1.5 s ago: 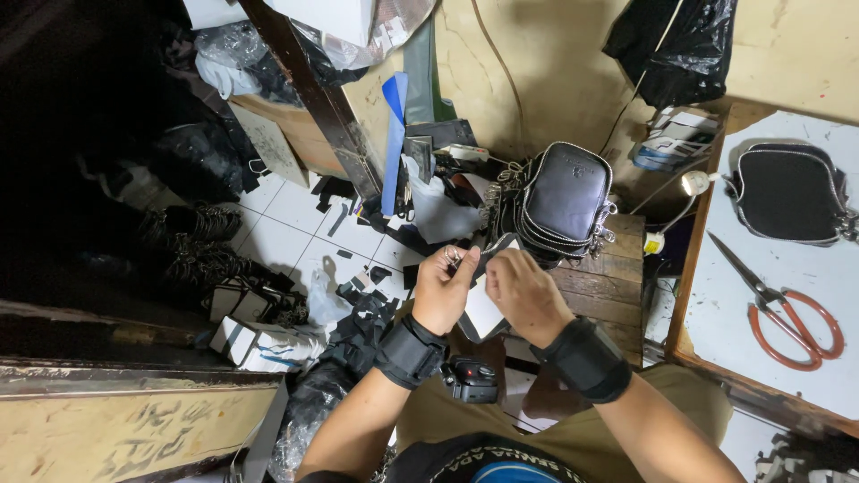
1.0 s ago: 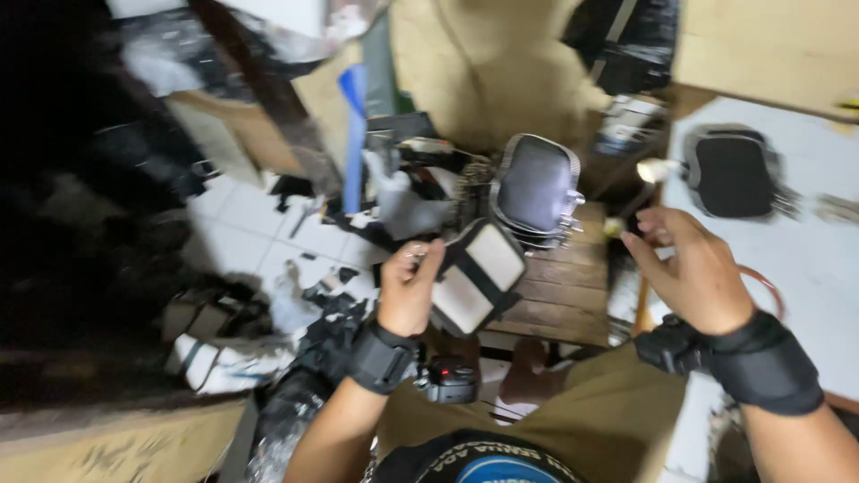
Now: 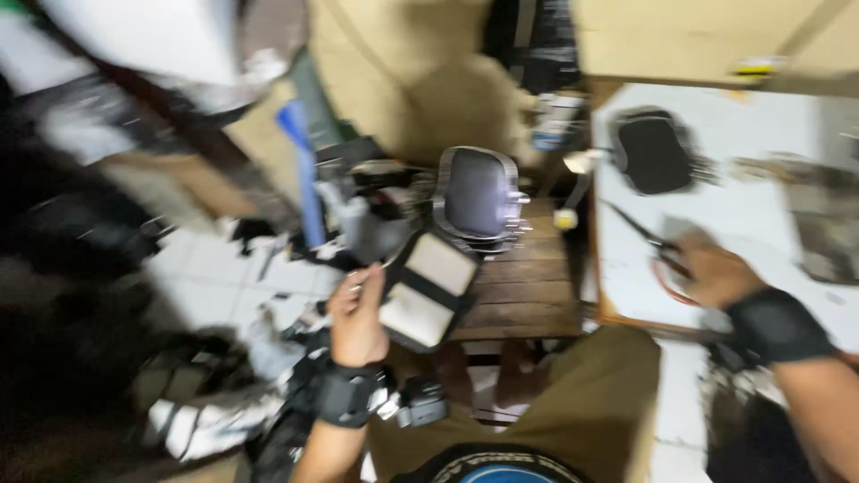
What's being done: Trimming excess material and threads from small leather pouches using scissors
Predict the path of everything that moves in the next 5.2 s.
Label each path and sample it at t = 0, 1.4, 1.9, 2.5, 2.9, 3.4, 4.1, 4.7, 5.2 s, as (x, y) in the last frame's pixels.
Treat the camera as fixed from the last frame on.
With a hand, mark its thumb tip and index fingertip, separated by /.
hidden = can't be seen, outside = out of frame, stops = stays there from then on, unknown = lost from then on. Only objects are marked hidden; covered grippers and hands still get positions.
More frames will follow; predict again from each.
black zippered pouch with white panels: (428, 288) (404, 279) (406, 279) (404, 278) (395, 279) (396, 279) (397, 278) (408, 280) (414, 282)
large red-handled scissors: (667, 251) (437, 343) (432, 345) (429, 345) (431, 345) (436, 323) (429, 346) stops
left hand: (375, 271)/(378, 271) (344, 282)/(352, 290) (346, 281)/(355, 289) (346, 283)/(352, 294) (342, 285)/(353, 296) (342, 284)/(349, 296) (343, 283)/(353, 294) (349, 283)/(357, 294) (354, 280)/(363, 290)
right hand: (659, 269)/(675, 263) (461, 362)/(436, 353) (457, 349)/(431, 352) (455, 347)/(430, 354) (457, 341)/(429, 355) (464, 325)/(435, 331) (455, 340)/(427, 356) stops

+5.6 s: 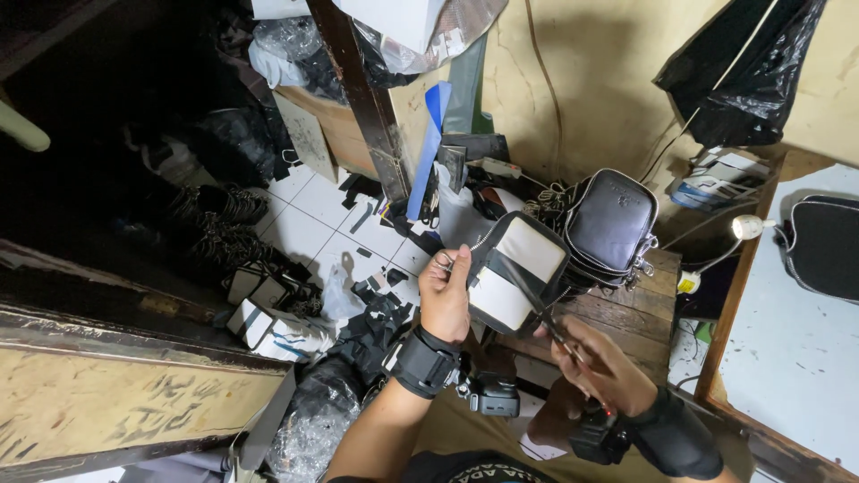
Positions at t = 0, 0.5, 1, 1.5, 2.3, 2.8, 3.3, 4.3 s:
large red-handled scissors: (557, 331) (548, 342) (538, 334) (561, 310) stops
right hand: (560, 357)/(537, 341) (538, 358)/(524, 337) (520, 364)/(535, 320) (559, 340)/(571, 301) stops

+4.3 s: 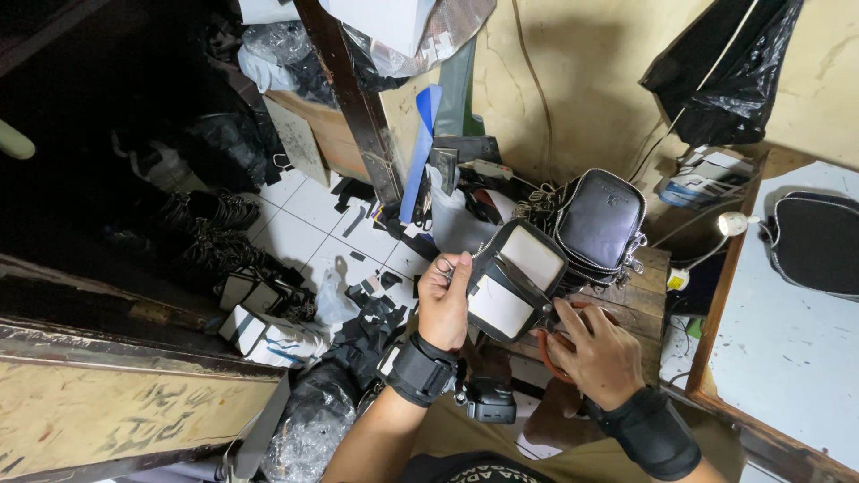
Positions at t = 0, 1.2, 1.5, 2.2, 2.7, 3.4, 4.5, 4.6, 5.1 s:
right hand: (552, 336)/(561, 301) (558, 335)/(567, 302) (555, 334)/(563, 302) (560, 337)/(567, 301) (562, 336)/(565, 302) (564, 332)/(565, 304) stops

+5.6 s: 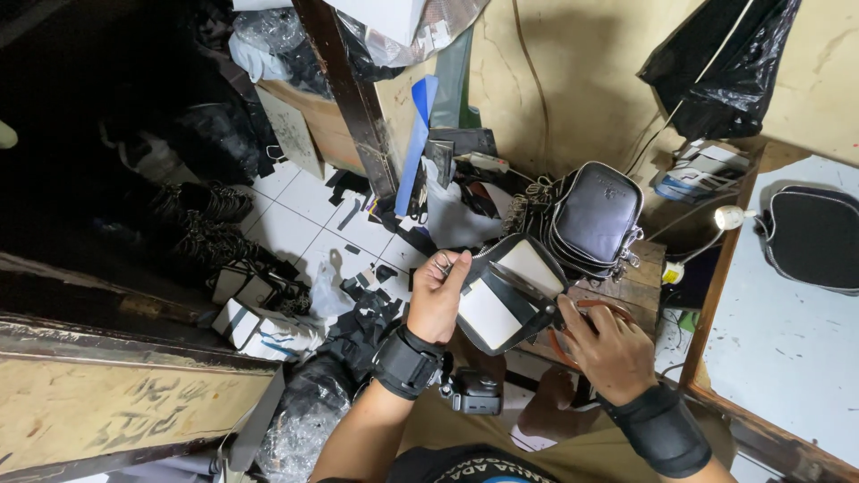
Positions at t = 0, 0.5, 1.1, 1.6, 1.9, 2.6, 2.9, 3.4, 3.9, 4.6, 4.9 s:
black zippered pouch with white panels: (509, 294) (509, 294) (510, 294) (510, 295) (510, 293) (511, 295) (512, 295) (513, 295) (517, 311) (539, 262) (529, 255)
large red-handled scissors: (556, 307) (558, 309) (557, 308) (556, 310) (562, 308) (559, 309) (559, 309) (571, 305) (585, 305) (604, 268) (606, 274)
left hand: (465, 255)/(468, 264) (465, 255)/(468, 265) (466, 256)/(470, 267) (468, 257)/(472, 268) (466, 256)/(470, 267) (470, 257)/(474, 268) (471, 258)/(474, 268) (466, 255)/(470, 265) (485, 267)/(490, 267) (488, 272)/(482, 252) (473, 263)/(477, 256)
right hand: (566, 330)/(564, 300) (567, 330)/(565, 299) (566, 333)/(564, 299) (567, 337)/(562, 301) (569, 335)/(569, 301) (567, 332)/(565, 300) (566, 332)/(565, 300) (580, 328)/(580, 293) (583, 323)/(577, 286) (575, 282)/(596, 263) (586, 291)/(614, 267)

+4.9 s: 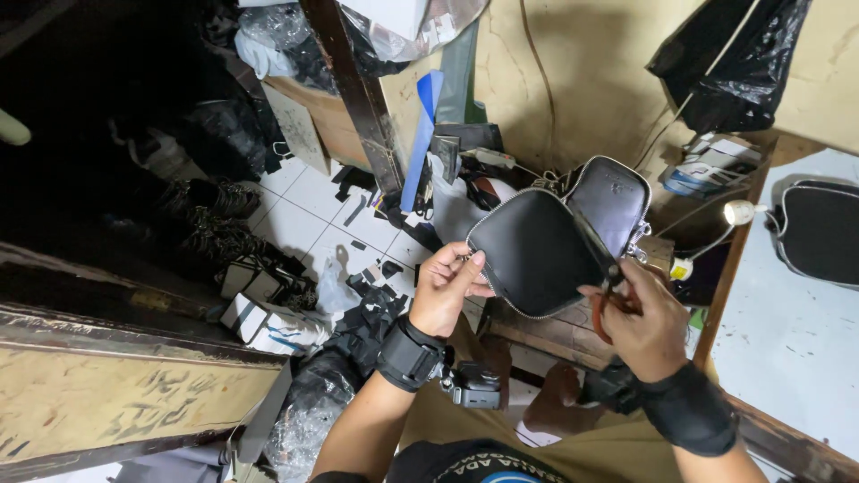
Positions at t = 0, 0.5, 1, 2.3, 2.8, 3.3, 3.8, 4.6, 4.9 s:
black zippered pouch with white panels: (534, 252) (526, 233) (527, 232) (518, 246) (521, 267) (535, 231) (524, 234) (525, 250) (525, 243)
large red-handled scissors: (612, 272) (565, 296) (566, 296) (610, 258) (646, 251) (670, 243) (593, 290) (548, 291) (588, 285)
left hand: (477, 259)/(482, 252) (474, 255)/(465, 253) (478, 256)/(467, 256) (460, 258)/(462, 253) (475, 248)/(462, 211) (507, 276)/(511, 248) (504, 280)/(506, 260) (513, 287)/(515, 272) (508, 281)/(509, 268)
right hand: (591, 289)/(621, 265) (573, 312)/(576, 286) (574, 310)/(574, 285) (594, 261)/(584, 262) (587, 270)/(617, 244) (596, 245)/(633, 233) (560, 287)/(576, 275) (543, 299)/(539, 274) (558, 288)/(564, 273)

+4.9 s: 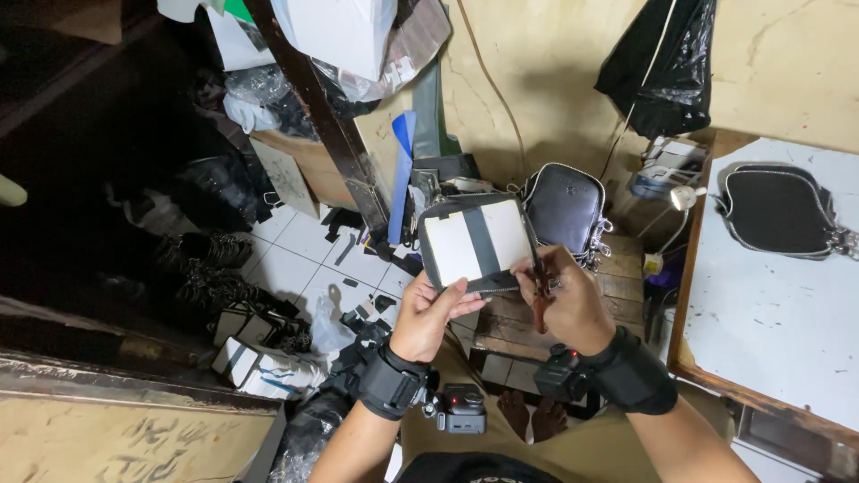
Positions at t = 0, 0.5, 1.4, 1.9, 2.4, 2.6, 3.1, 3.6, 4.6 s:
large red-handled scissors: (541, 275) (520, 283) (526, 278) (544, 272) (513, 294) (522, 286) (526, 281) (508, 290) (514, 281)
right hand: (515, 281)/(517, 266) (511, 291)/(512, 273) (512, 286)/(517, 268) (519, 279)/(523, 261) (512, 289)/(507, 281) (510, 288)/(510, 275) (510, 289)/(512, 265) (503, 298)/(495, 274) (499, 296)/(502, 278)

